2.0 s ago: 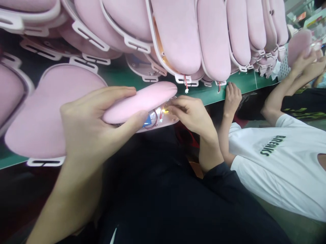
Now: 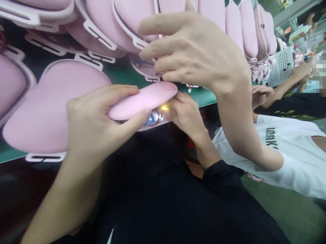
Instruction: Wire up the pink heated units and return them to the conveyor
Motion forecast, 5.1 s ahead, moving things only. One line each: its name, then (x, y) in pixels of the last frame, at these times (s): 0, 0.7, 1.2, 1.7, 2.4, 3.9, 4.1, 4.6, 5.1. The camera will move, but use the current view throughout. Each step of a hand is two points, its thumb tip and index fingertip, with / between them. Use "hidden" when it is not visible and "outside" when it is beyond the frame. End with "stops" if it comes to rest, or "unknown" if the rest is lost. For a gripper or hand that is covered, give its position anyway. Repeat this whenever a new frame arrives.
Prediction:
pink padded heating unit: (145, 105) (153, 107) (153, 106) (153, 105) (151, 105) (152, 109) (152, 110) (150, 107) (146, 106)
left hand: (144, 104)/(144, 92) (151, 114)/(146, 98) (155, 116)/(146, 98) (152, 117)/(144, 99) (152, 118)/(141, 98) (146, 115)/(145, 97) (146, 115)/(146, 97) (149, 116)/(143, 97) (150, 113)/(141, 95)
right hand: (163, 99)/(161, 104) (171, 122)/(165, 122) (166, 112)/(168, 114) (169, 104)/(164, 105) (170, 104)/(169, 106) (170, 109)/(165, 109) (167, 113)/(163, 106) (174, 105)/(169, 105) (172, 101)/(168, 104)

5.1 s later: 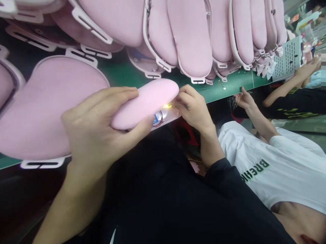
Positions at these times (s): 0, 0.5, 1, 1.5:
pink padded heating unit: (148, 105) (152, 105) (153, 104) (158, 105)
left hand: (152, 113)/(141, 94) (151, 115)/(140, 96) (150, 115)/(139, 95) (153, 122)/(147, 101)
right hand: (174, 99)/(170, 102) (172, 101)/(169, 103) (173, 97)/(170, 102) (176, 109)/(170, 103)

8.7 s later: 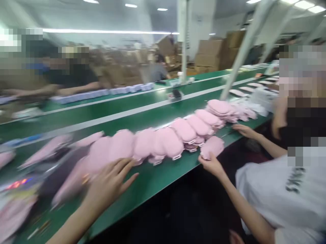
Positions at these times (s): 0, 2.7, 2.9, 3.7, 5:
pink padded heating unit: hidden (115, 200) (101, 201) (96, 205) (92, 205)
right hand: (200, 156)/(194, 156) (128, 192)/(130, 184) (123, 189)/(122, 185) (97, 182)/(103, 171) (108, 185)/(106, 190)

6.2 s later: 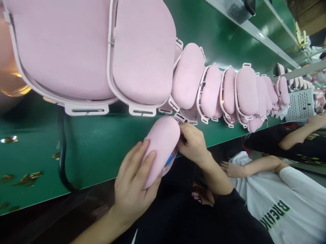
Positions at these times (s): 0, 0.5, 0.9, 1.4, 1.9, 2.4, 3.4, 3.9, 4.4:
pink padded heating unit: (162, 149) (164, 142) (163, 142) (165, 144) (167, 146) (159, 145) (163, 140) (165, 141) (166, 146)
left hand: (154, 165)/(154, 148) (147, 150)/(166, 141) (146, 145)/(165, 136) unknown
right hand: (178, 131)/(171, 134) (185, 139)/(185, 143) (185, 140)/(184, 142) unknown

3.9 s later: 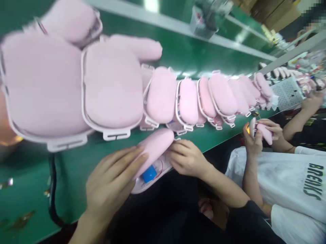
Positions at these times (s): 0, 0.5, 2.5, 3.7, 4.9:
pink padded heating unit: (153, 157) (156, 162) (214, 139) stops
pink padded heating unit: hidden hidden (170, 159) (140, 162) (139, 163)
left hand: (131, 166)/(150, 157) (150, 190)/(161, 180) (157, 175)/(168, 148) (145, 162)/(140, 143) (141, 162)/(138, 147)
right hand: (169, 159)/(164, 157) (185, 156)/(185, 138) (172, 173)/(180, 152) (160, 150)/(152, 153) (159, 149)/(150, 150)

